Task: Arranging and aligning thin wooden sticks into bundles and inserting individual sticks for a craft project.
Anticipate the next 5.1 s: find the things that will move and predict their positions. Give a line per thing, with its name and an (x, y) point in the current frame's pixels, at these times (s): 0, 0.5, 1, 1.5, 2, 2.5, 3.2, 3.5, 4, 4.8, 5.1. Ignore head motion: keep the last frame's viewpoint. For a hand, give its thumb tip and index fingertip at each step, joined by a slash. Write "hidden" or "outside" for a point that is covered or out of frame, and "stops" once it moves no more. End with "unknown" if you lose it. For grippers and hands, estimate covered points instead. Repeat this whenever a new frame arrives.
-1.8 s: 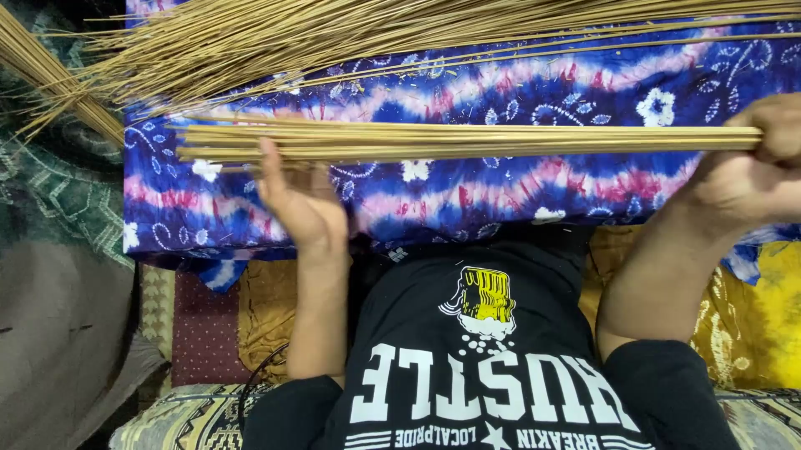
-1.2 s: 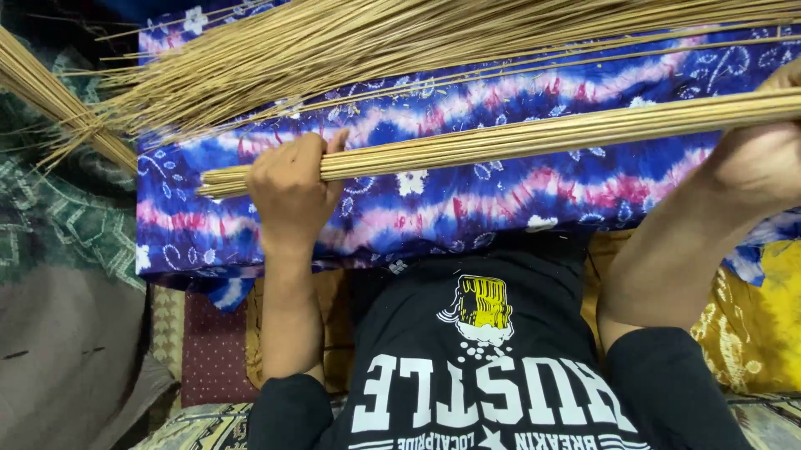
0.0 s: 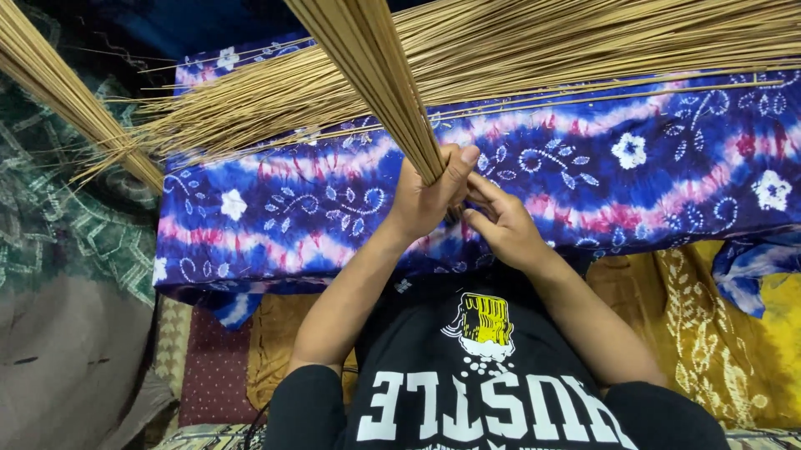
small bundle of thin wooden sticks: (369, 56) (441, 42) (494, 56) (482, 61) (456, 61) (477, 58) (459, 66) (497, 66) (623, 123) (503, 205) (501, 203)
left hand: (473, 146)/(456, 194) (498, 158)/(467, 211) (514, 162)/(483, 201) (515, 156)/(487, 199) (515, 153)/(482, 195) (510, 179)/(479, 216) (494, 194)/(467, 230) (491, 197)/(467, 236) (414, 194)/(403, 217) (309, 224)/(288, 250) (300, 231)/(280, 246)
right hand: (462, 211)/(453, 163) (433, 234)/(441, 222) (427, 238)/(433, 222) (419, 238)/(423, 218) (416, 240)/(417, 215) (407, 243)/(405, 211) (448, 257)/(443, 218) (504, 196)/(516, 154) (515, 223)/(568, 263) (526, 165)/(515, 164) (526, 179)/(511, 170)

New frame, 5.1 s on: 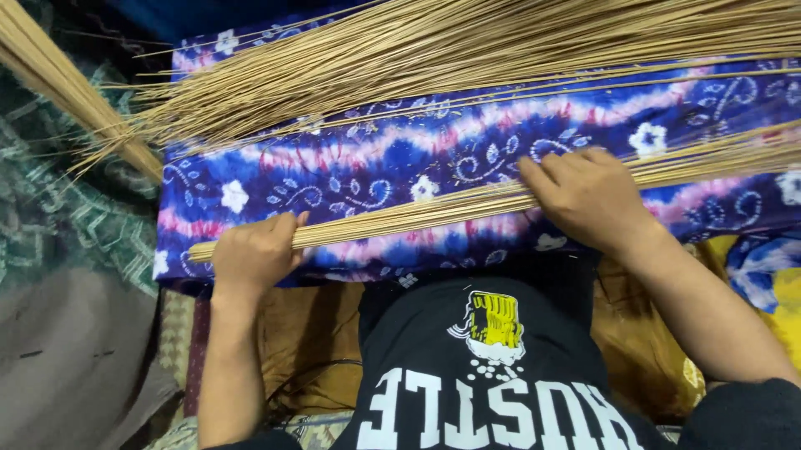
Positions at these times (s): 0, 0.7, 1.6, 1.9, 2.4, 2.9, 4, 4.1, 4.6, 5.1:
small bundle of thin wooden sticks: (513, 198) (513, 215) (504, 209) (506, 206) (503, 207) (516, 206) stops
left hand: (305, 225)/(284, 241) (395, 238)/(389, 231) (423, 236)/(397, 218) (421, 233)/(401, 206) (411, 230)/(405, 203) (429, 225)/(424, 186) (415, 104)/(419, 96) (410, 100)/(415, 97) (374, 90)/(381, 86) (374, 92)/(376, 88)
right hand: (539, 173)/(523, 163) (530, 216)/(539, 202) (505, 224)/(544, 206) (515, 215)/(536, 196) (517, 216)/(510, 178) (518, 217)/(499, 169) (535, 78)/(524, 69) (537, 86)/(524, 69) (532, 75)/(542, 59) (524, 85)/(520, 71)

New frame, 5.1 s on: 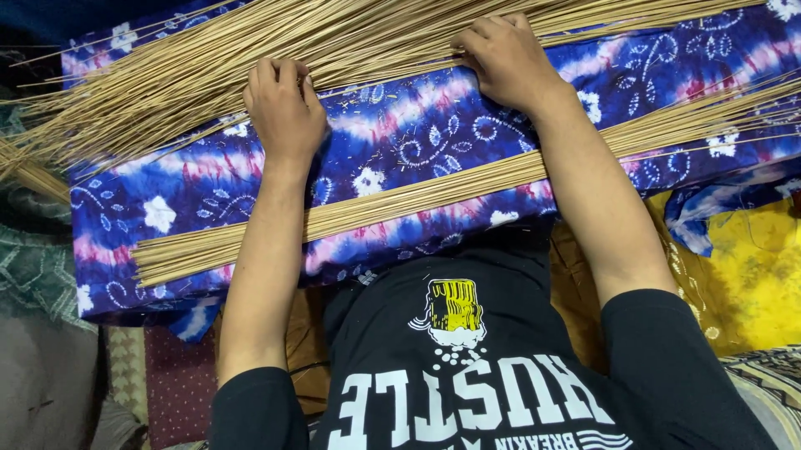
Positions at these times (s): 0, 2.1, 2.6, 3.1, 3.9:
left hand: (303, 80)/(304, 75) (248, 46)/(244, 35) (335, 74)/(336, 45) (382, 112)/(384, 90) (357, 91)/(360, 87)

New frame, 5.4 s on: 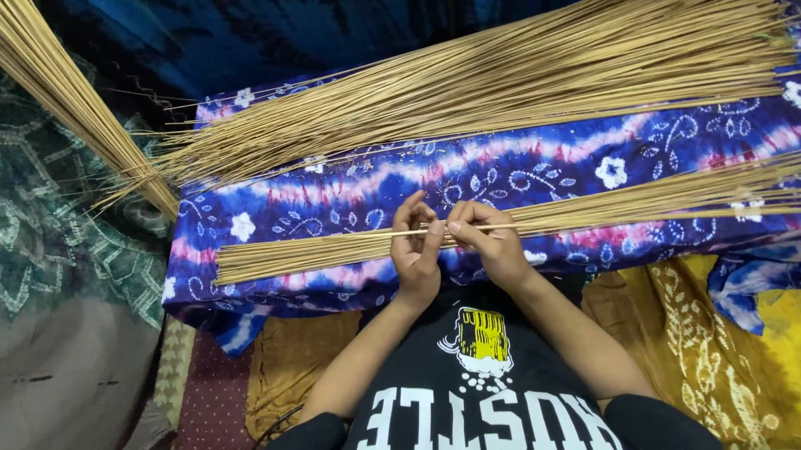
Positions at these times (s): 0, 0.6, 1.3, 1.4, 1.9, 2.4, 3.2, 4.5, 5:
single thin wooden stick: (613, 214) (590, 202) (563, 202) (554, 203) (539, 211) (506, 222) (443, 231) (332, 248) (303, 247)
left hand: (437, 223)/(414, 192) (433, 218)/(382, 198) (433, 219)/(383, 200) (430, 219)/(382, 203) (430, 223)/(376, 212) (434, 223)/(390, 212) (417, 223)/(370, 213) (423, 225)/(374, 214) (414, 225)/(372, 217)
right hand: (448, 222)/(458, 238) (454, 215)/(474, 183) (453, 212)/(466, 185) (452, 215)/(474, 181) (457, 214)/(477, 189) (460, 214)/(470, 195) (476, 208)/(500, 181) (467, 213)/(483, 177) (475, 212)/(482, 175)

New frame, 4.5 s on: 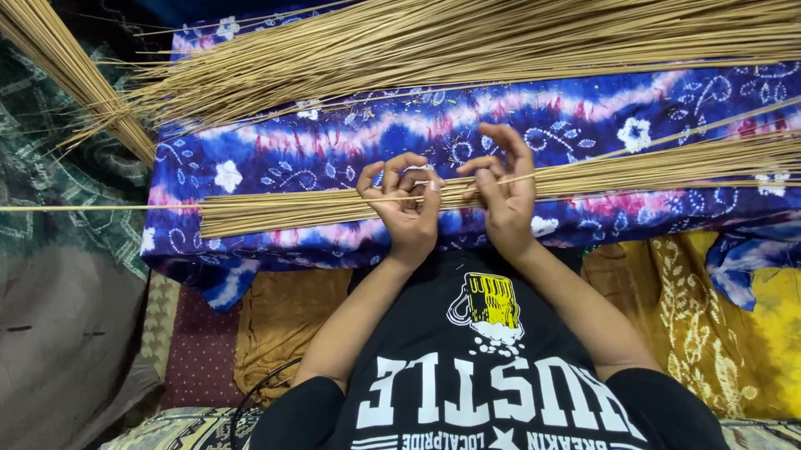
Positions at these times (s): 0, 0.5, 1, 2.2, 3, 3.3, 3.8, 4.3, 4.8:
single thin wooden stick: (332, 202) (300, 199) (289, 184) (231, 196) (220, 194) (222, 194) (216, 188) (217, 194) (259, 192)
left hand: (433, 182)/(380, 167) (424, 182)/(377, 170) (428, 186)/(382, 167) (436, 180)/(386, 159) (453, 185)/(397, 156) (448, 183)/(399, 157) (450, 183)/(403, 155) (429, 182)/(399, 162) (430, 175)/(384, 159)
right hand: (485, 169)/(506, 129) (495, 169)/(506, 127) (500, 171)/(529, 133) (499, 169)/(494, 138) (475, 175)/(467, 146) (493, 173)/(496, 140) (481, 177)/(475, 148) (478, 179)/(469, 146) (499, 175)/(526, 131)

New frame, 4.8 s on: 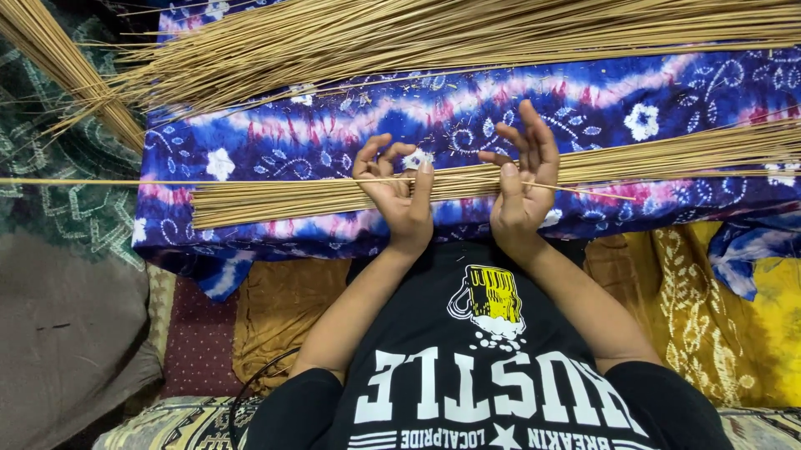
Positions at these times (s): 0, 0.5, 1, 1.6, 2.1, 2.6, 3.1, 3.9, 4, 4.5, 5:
single thin wooden stick: (250, 183) (302, 179) (342, 185) (423, 177) (355, 181) (362, 183) (436, 180) (479, 178) (461, 183) (518, 176) (549, 173)
left hand: (429, 163)/(382, 147) (437, 163)/(374, 147) (445, 167)/(382, 149) (439, 163)/(380, 142) (454, 169)/(386, 142) (460, 172)/(384, 143) (437, 165)/(387, 147) (435, 166)/(389, 152) (435, 167)/(398, 154) (433, 166)/(401, 155) (435, 169)/(389, 158)
right hand: (502, 164)/(532, 117) (486, 166)/(545, 120) (477, 167)/(522, 125) (500, 167)/(540, 138) (483, 165)/(529, 132) (477, 164)/(518, 131) (494, 163)/(538, 134) (492, 161)/(530, 133) (496, 161)/(531, 135) (479, 164)/(509, 136) (479, 162)/(511, 136)

